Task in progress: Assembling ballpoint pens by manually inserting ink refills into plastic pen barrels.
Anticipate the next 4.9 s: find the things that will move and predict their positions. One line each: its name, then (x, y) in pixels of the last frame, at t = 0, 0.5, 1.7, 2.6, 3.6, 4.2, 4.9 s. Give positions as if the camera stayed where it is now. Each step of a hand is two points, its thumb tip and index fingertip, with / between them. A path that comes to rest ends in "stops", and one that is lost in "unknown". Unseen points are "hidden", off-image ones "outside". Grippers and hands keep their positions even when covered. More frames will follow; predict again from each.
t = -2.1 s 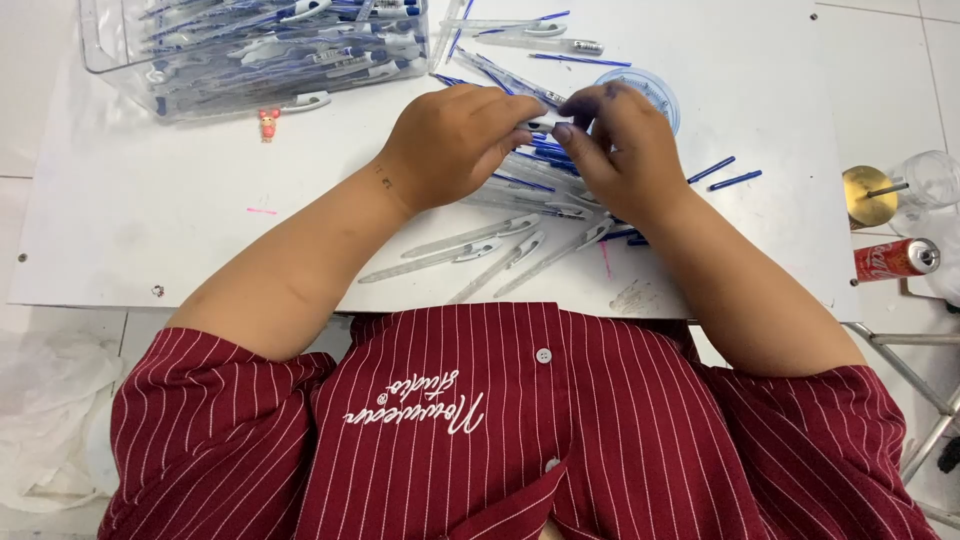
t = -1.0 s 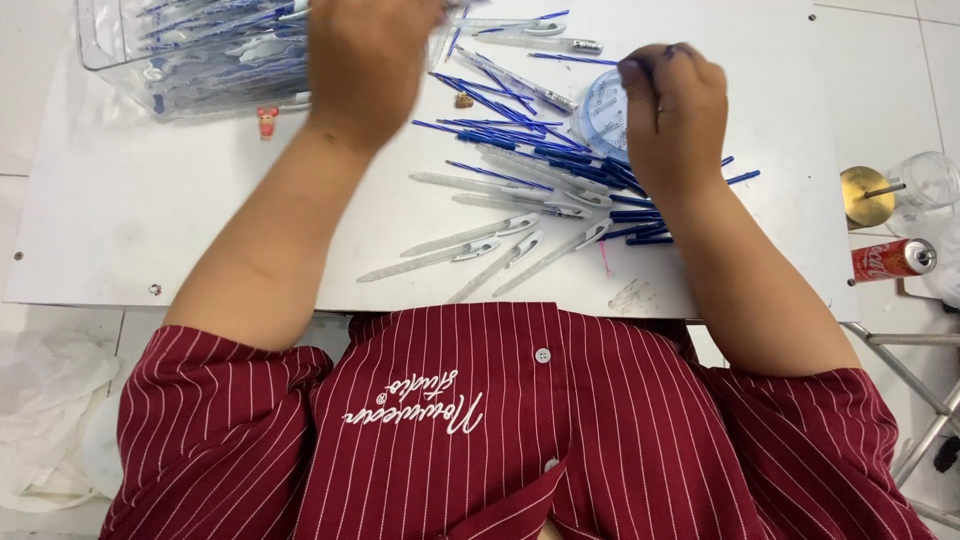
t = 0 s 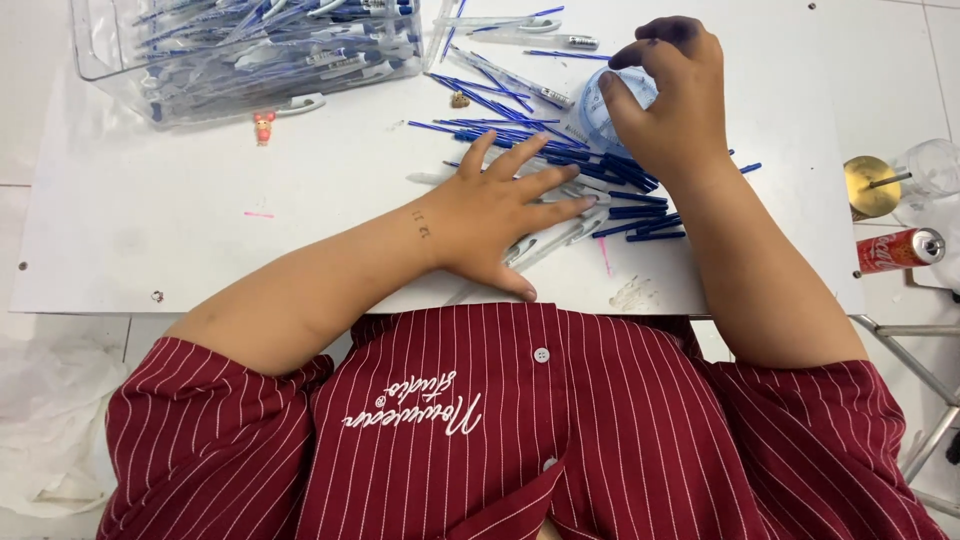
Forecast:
clear pen barrel with label: hidden hidden (500, 115) (483, 106) (466, 78) (472, 92) (466, 86)
clear pen barrel with white clip: (507, 258) (473, 218) stops
clear pen barrel with white clip: (552, 245) (536, 225) stops
thin blue ink refill: hidden hidden hidden (549, 123) (570, 58) (554, 78) hidden
left hand: (533, 300)/(587, 205) (507, 249)/(539, 152) (507, 116)/(514, 105) (495, 103)/(501, 90) (471, 70)/(477, 61) (485, 93)/(498, 63) (483, 91)/(488, 69)
right hand: (611, 79)/(615, 66) (626, 88)/(630, 77) (570, 118)/(571, 106) (566, 136)/(566, 127) (630, 64)/(616, 59) (598, 75)/(586, 29) (578, 151)/(574, 138)

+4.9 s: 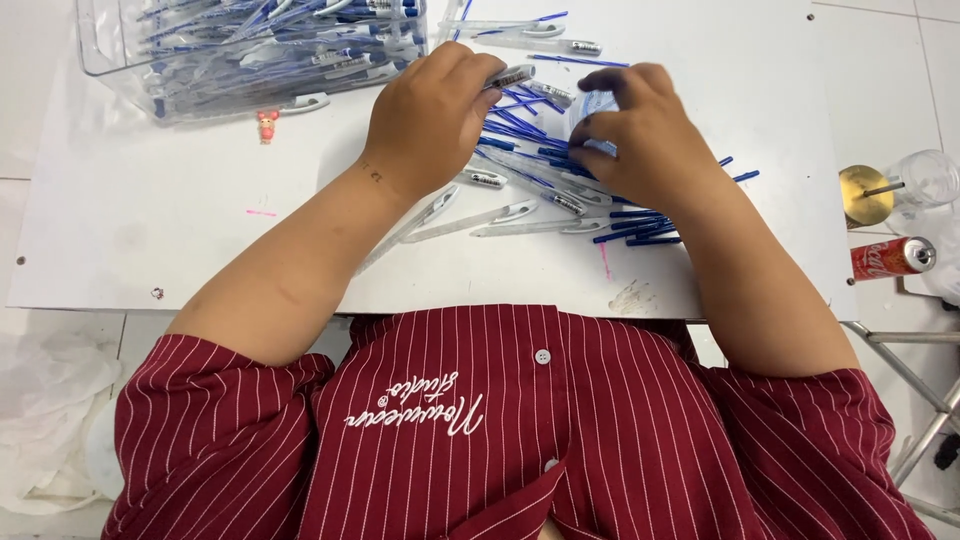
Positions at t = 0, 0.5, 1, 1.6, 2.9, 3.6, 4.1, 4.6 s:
clear pen barrel with label: (473, 85) (477, 95) (477, 94) (483, 97) (504, 136) (400, 19) hidden hidden
clear pen barrel with white clip: (405, 229) (405, 229) (405, 229) (405, 229) (405, 229) (405, 229) (428, 185) (446, 148)
clear pen barrel with white clip: (471, 220) (471, 220) (471, 220) (471, 220) (471, 220) (471, 220) (473, 196) (480, 169)
clear pen barrel with label: (444, 170) (444, 170) (444, 170) (444, 170) (444, 170) (444, 170) (456, 155) (457, 137)
dark blue pen plunger: (567, 154) (567, 156) (571, 126) (566, 93) (559, 137) hidden hidden hidden
left hand: (489, 91)/(495, 69) (492, 98)/(499, 75) (495, 97)/(502, 74) (501, 101)/(508, 81) (524, 137)/(530, 122) (413, 21)/(416, 8) (459, 206)/(454, 188) (464, 172)/(470, 152)
right hand: (581, 153)/(577, 140) (577, 159)/(569, 145) (577, 131)/(570, 114) (592, 96)/(588, 90) (568, 135)/(579, 144) (586, 111)/(589, 88) (612, 97)/(621, 93) (614, 114)/(611, 99)

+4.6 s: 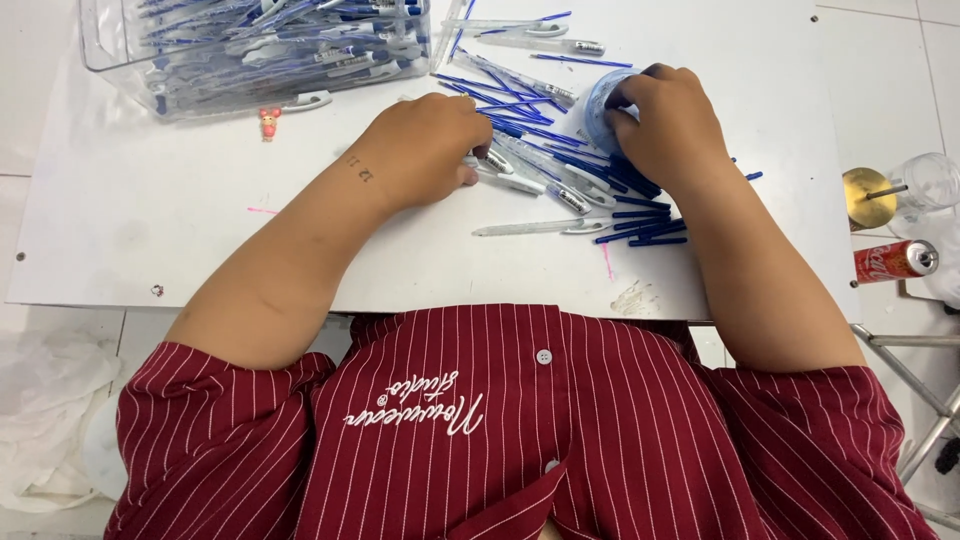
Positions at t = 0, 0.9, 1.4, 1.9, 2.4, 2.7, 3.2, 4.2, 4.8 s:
clear pen barrel with white clip: (450, 150) (486, 135) (485, 132) (489, 139) (475, 90) (477, 90) (467, 82) (467, 82) (463, 113)
thin blue ink refill: hidden hidden hidden hidden hidden (539, 134) (567, 104) (565, 79) (546, 109)
left hand: (468, 174)/(474, 154) (527, 139)/(541, 122) (533, 136)/(540, 115) (536, 152)/(543, 133) (503, 87)/(512, 70) (499, 93)/(507, 75) (485, 77)/(494, 60) (480, 74)/(492, 54) (497, 115)/(510, 104)
right hand: (618, 116)/(615, 101) (555, 145)/(557, 135) (563, 139)/(564, 130) (559, 150)/(558, 138) (599, 91)/(596, 73) (571, 140)/(570, 130) (598, 108)/(596, 98) (621, 85)/(609, 82) (600, 99)/(594, 95)

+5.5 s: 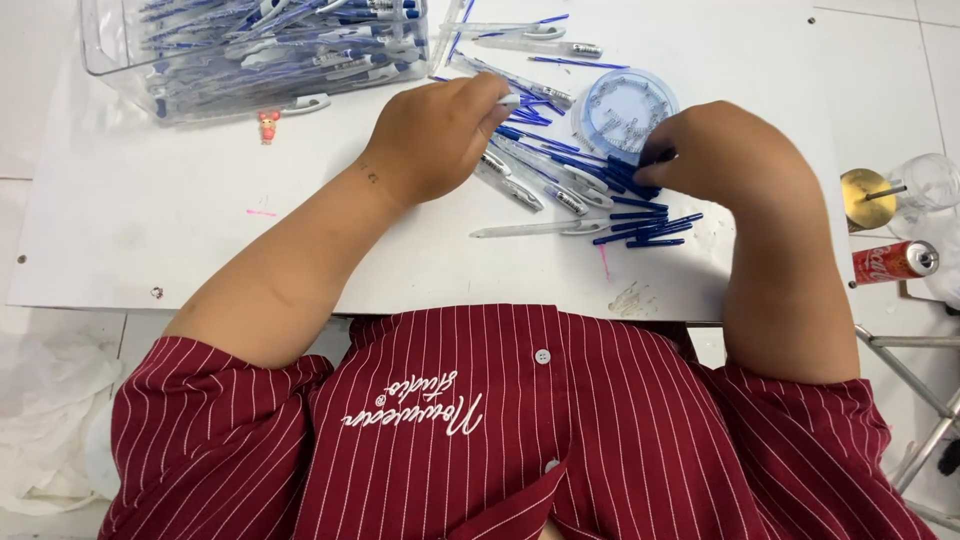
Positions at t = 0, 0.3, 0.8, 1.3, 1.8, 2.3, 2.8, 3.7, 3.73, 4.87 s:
clear pen barrel with white clip: (468, 105) (469, 110) (477, 114) (479, 115) (480, 118) (484, 127) (487, 131) (494, 135) (495, 135) outside
dark blue pen plunger: (630, 170) (616, 166) (568, 121) (567, 113) (561, 116) (548, 137) (557, 144) (563, 142) (564, 142) hidden
left hand: (500, 103)/(496, 95) (504, 113)/(505, 101) (516, 121)/(525, 103) (517, 124)/(542, 95) (519, 130)/(539, 103) (522, 143)/(540, 121) (532, 149)/(534, 129) (535, 144)/(535, 126) (536, 145)/(535, 127) outside
right hand: (651, 179)/(653, 160) (637, 180)/(632, 164) (585, 133)/(580, 115) (588, 121)/(583, 104) (586, 118)/(582, 106) (559, 147)/(557, 132) (549, 148)/(552, 121) (564, 143)/(561, 134) (566, 142)/(562, 136) (647, 61)/(643, 67)

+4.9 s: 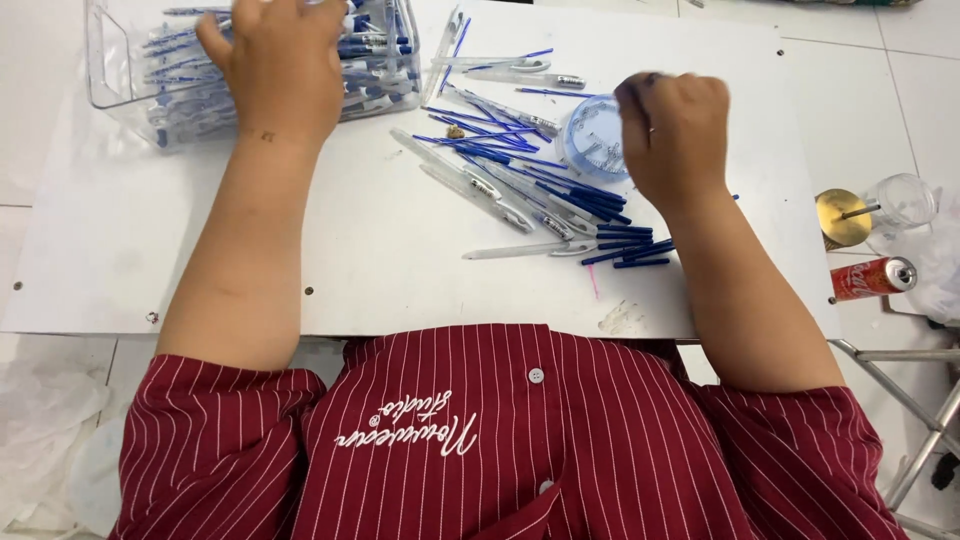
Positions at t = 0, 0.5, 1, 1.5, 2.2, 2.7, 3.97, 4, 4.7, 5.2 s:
clear pen barrel with label: (447, 164) (447, 164) (453, 168) (469, 184) (470, 181) (446, 149) (478, 152) (478, 152) (480, 153) (464, 121)
left hand: (324, 32)/(347, 8) (451, 83)/(463, 54) (493, 168)/(499, 145) (480, 159)/(493, 143) (481, 195)/(480, 170) (489, 159)/(484, 154) (513, 158)/(536, 136) (514, 159)/(536, 136) (522, 168)/(535, 145) (494, 123)/(507, 98)
right hand: (628, 89)/(624, 94) (621, 98)/(624, 71) (615, 130)/(617, 102) (602, 146)/(597, 124) (606, 153)/(603, 140) (615, 164)/(600, 143) (550, 156)/(540, 157) (550, 156)/(540, 155) (550, 158)/(541, 148) (547, 179)/(540, 161)

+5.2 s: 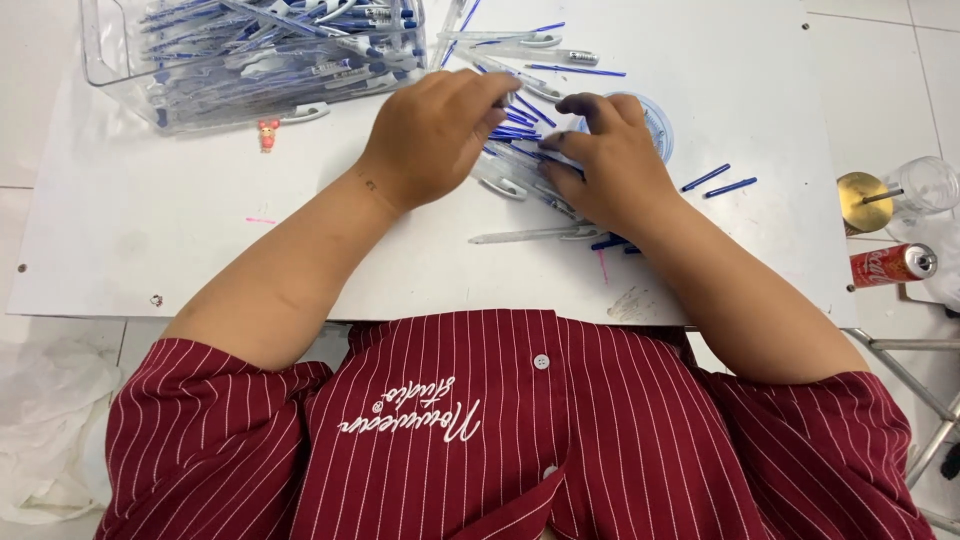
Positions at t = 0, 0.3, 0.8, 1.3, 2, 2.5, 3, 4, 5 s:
clear pen barrel with label: (468, 105) (465, 105) (466, 109) (451, 117) (453, 109) (453, 110) (465, 124) (457, 107) (455, 115)
thin blue ink refill: hidden hidden (526, 138) (533, 141) (548, 98) (551, 96) (517, 122) hidden hidden
left hand: (499, 107)/(513, 81) (494, 103)/(508, 77) (496, 109)/(508, 86) (478, 124)/(490, 109) (478, 112)/(497, 90) (480, 110)/(497, 93) (498, 130)/(517, 110) (494, 110)/(509, 87) (491, 119)/(501, 105)
right hand: (552, 167)/(546, 148) (554, 170)/(555, 159) (557, 153)/(559, 140) (576, 149)/(571, 135) (609, 93)/(603, 90) (619, 84)/(612, 85) (562, 136)/(555, 93) (604, 134)/(606, 118) (643, 235)/(632, 228)

